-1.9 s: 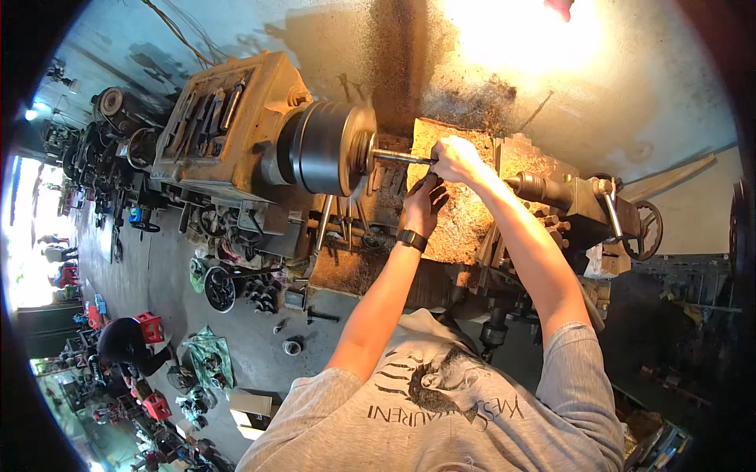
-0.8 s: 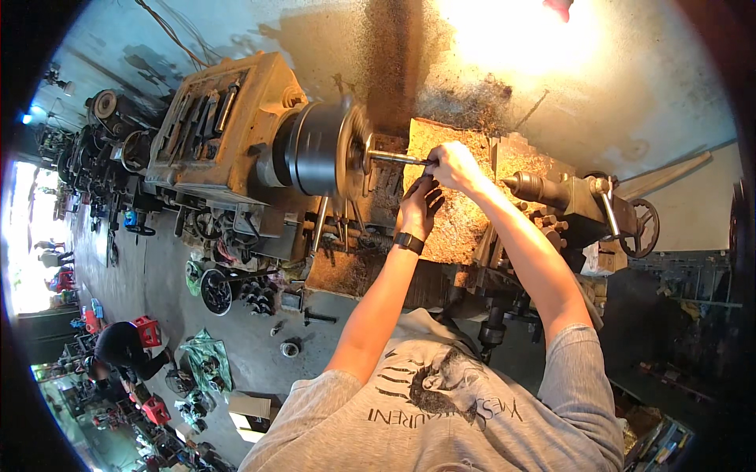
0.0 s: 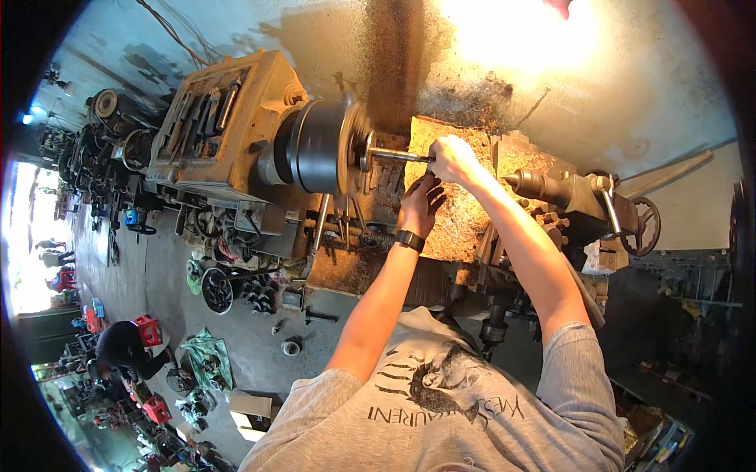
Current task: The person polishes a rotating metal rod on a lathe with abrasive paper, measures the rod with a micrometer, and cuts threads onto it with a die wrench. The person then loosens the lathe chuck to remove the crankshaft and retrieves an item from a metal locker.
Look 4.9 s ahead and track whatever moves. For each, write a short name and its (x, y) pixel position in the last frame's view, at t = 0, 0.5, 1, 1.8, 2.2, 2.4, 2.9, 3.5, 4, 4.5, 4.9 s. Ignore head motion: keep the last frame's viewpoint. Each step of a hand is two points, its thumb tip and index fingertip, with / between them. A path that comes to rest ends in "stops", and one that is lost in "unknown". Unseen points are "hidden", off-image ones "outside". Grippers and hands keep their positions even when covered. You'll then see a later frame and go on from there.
abrasive paper strip: (430, 170) (451, 187) (451, 186) (452, 203) (458, 191) (457, 185) (435, 172) stops
left hand: (427, 177)/(431, 173) (425, 196)/(423, 188) (444, 204)/(450, 204) (430, 203)/(446, 202) (447, 221)/(437, 203) (433, 212)/(430, 207) (435, 171)/(440, 169) (432, 170)/(438, 169) (430, 175)/(435, 172) stops
right hand: (438, 163)/(438, 158) (454, 186)/(460, 178) (479, 170)/(480, 170) (469, 177)/(465, 182) (478, 169)/(474, 176) (475, 165)/(471, 170) (437, 160)/(438, 151) (432, 167)/(436, 159) stops

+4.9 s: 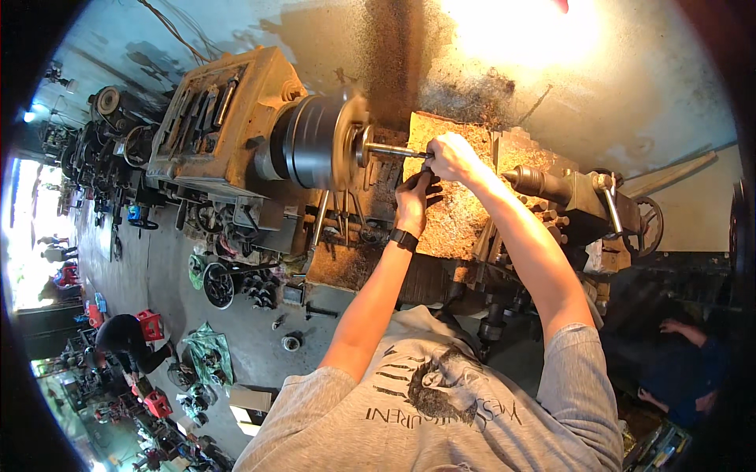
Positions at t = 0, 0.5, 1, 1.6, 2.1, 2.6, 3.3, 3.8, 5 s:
abrasive paper strip: (428, 169) (439, 167) (427, 168) (427, 168) (427, 168) (427, 169) (456, 198) (448, 186) (429, 171)
left hand: (426, 172)/(433, 171) (435, 173)/(441, 171) (422, 175)/(429, 174) (422, 176)/(429, 175) (422, 176)/(430, 175) (421, 176)/(428, 174) (421, 186)/(420, 182) (441, 194)/(445, 190) (429, 170)/(433, 169)
right hand: (430, 161)/(436, 157) (439, 159)/(441, 154) (430, 161)/(431, 156) (433, 159)/(437, 156) (432, 159)/(437, 154) (437, 156)/(439, 152) (456, 189)/(452, 176) (459, 174)/(451, 161) (431, 162)/(434, 155)

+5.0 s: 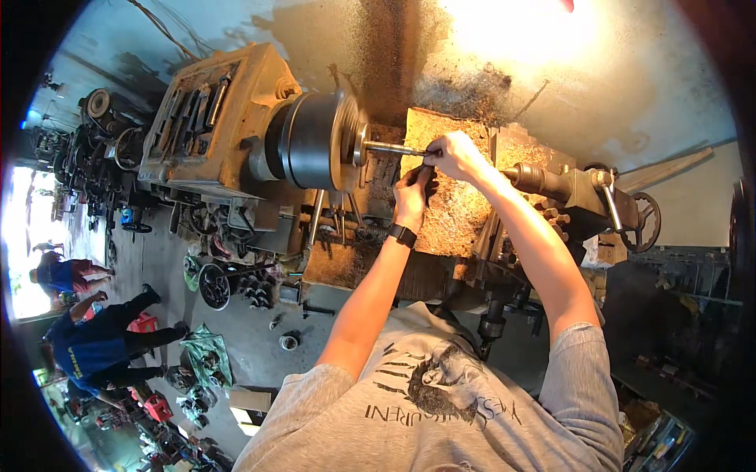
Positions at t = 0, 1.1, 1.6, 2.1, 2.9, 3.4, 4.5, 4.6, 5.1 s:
abrasive paper strip: (426, 169) (426, 168) (427, 167) (449, 170) (455, 177) (450, 189) (439, 150) (436, 142) (427, 162)
left hand: (427, 168)/(430, 167) (424, 173)/(426, 170) (424, 175)/(426, 174) (445, 187)/(445, 180) (440, 203)/(429, 188) (412, 194)/(420, 190) (433, 168)/(437, 165) (432, 162)/(437, 161) (424, 161)/(428, 160)
right hand: (429, 160)/(432, 152) (436, 155)/(438, 155) (431, 157)/(434, 150) (444, 164)/(458, 161) (474, 163)/(470, 162) (474, 168)/(467, 164) (457, 123)/(453, 120) (449, 130)/(448, 118) (428, 157)/(431, 148)

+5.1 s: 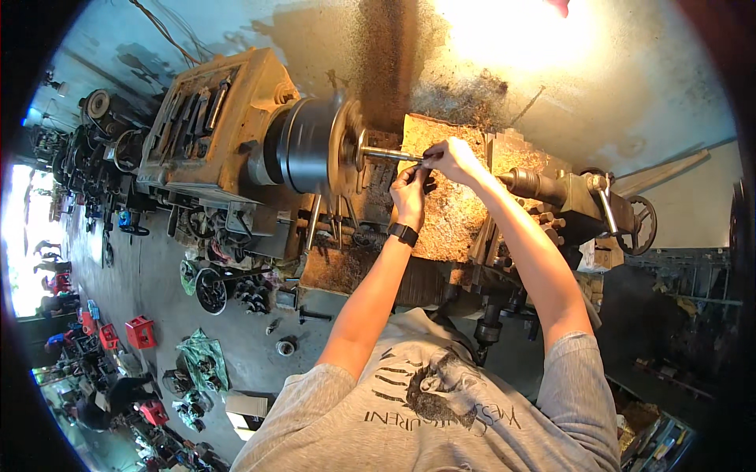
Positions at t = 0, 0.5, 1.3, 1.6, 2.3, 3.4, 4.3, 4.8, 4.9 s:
abrasive paper strip: (424, 168) (422, 171) (426, 171) (433, 171) (424, 171) (423, 171) (420, 224) (408, 222) (409, 224)
left hand: (422, 166)/(425, 165) (420, 170)/(423, 169) (423, 173)/(425, 171) (431, 174)/(435, 171) (421, 176)/(424, 173) (421, 177)/(424, 176) (284, 235)/(281, 231) (242, 234)/(234, 221) (233, 231)/(226, 220)
right hand: (425, 163)/(428, 154) (426, 166)/(427, 159) (429, 165)/(435, 163) (434, 163)/(436, 162) (425, 164)/(429, 160) (428, 163)/(431, 158) (437, 222)/(444, 214) (425, 223)/(429, 216) (427, 225)/(431, 217)

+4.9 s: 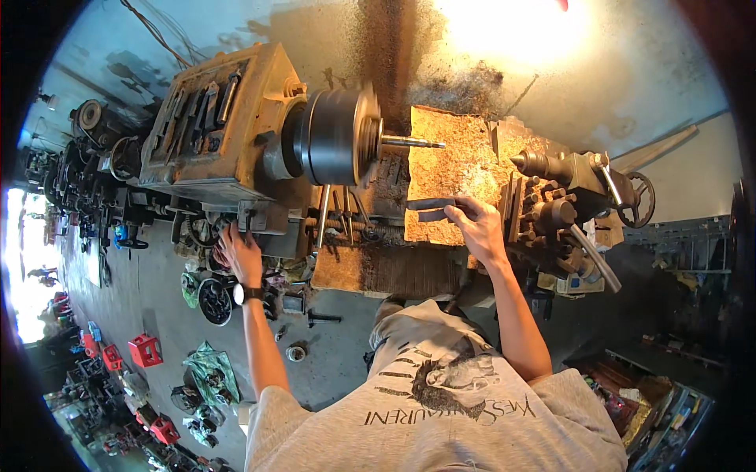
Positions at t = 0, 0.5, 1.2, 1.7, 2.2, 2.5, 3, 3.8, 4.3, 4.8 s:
abrasive paper strip: (431, 209) (431, 214) (427, 220) (426, 220) (396, 212) (265, 134) hidden hidden hidden hidden
micrometer: hidden hidden hidden hidden hidden hidden (619, 166) (599, 170) (685, 171) (451, 136)
left hand: (244, 232)/(235, 221) (389, 236)/(390, 226) (406, 236)/(407, 227) (409, 235)/(410, 230) (395, 229)/(399, 228) (268, 159)/(272, 158) (203, 63)/(199, 62) (486, 238)/(485, 234) (467, 212)/(469, 211) (465, 163)/(468, 165)
right hand: (450, 208)/(450, 200) (449, 215)/(451, 208) (444, 221)/(447, 215) (442, 224)/(445, 214) (421, 253)/(418, 212) (413, 231)/(415, 191) (443, 235)/(445, 224) (600, 187)/(603, 177) (678, 188)/(681, 175) (459, 140)/(458, 132)

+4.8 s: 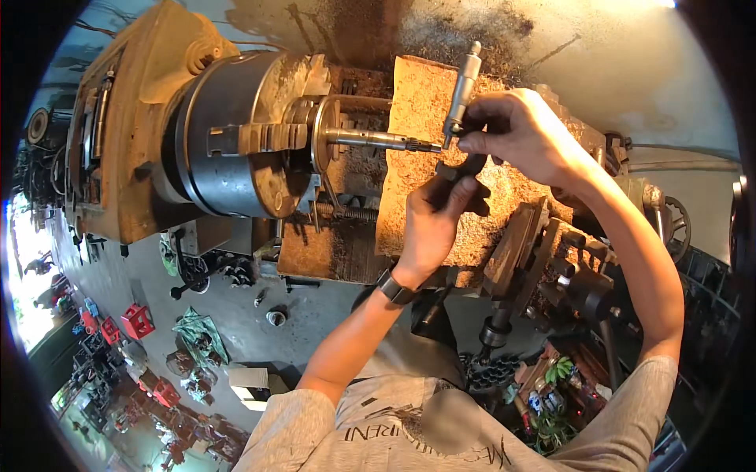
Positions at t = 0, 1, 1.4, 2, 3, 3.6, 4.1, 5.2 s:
micrometer: (456, 124) (448, 123) (447, 122) (444, 123) (721, 291) (642, 198) (701, 363) hidden
left hand: (473, 181)/(477, 175) (461, 159)/(472, 171) (461, 159)/(471, 176) (461, 161)/(470, 177) (638, 366)/(653, 349) (618, 355)/(610, 347) (585, 426)/(639, 391) unknown
right hand: (468, 142)/(468, 123) (448, 72)/(451, 54) (444, 66)/(445, 44) (439, 68)/(442, 45) (715, 303)/(721, 292) (646, 210)/(647, 202) unknown

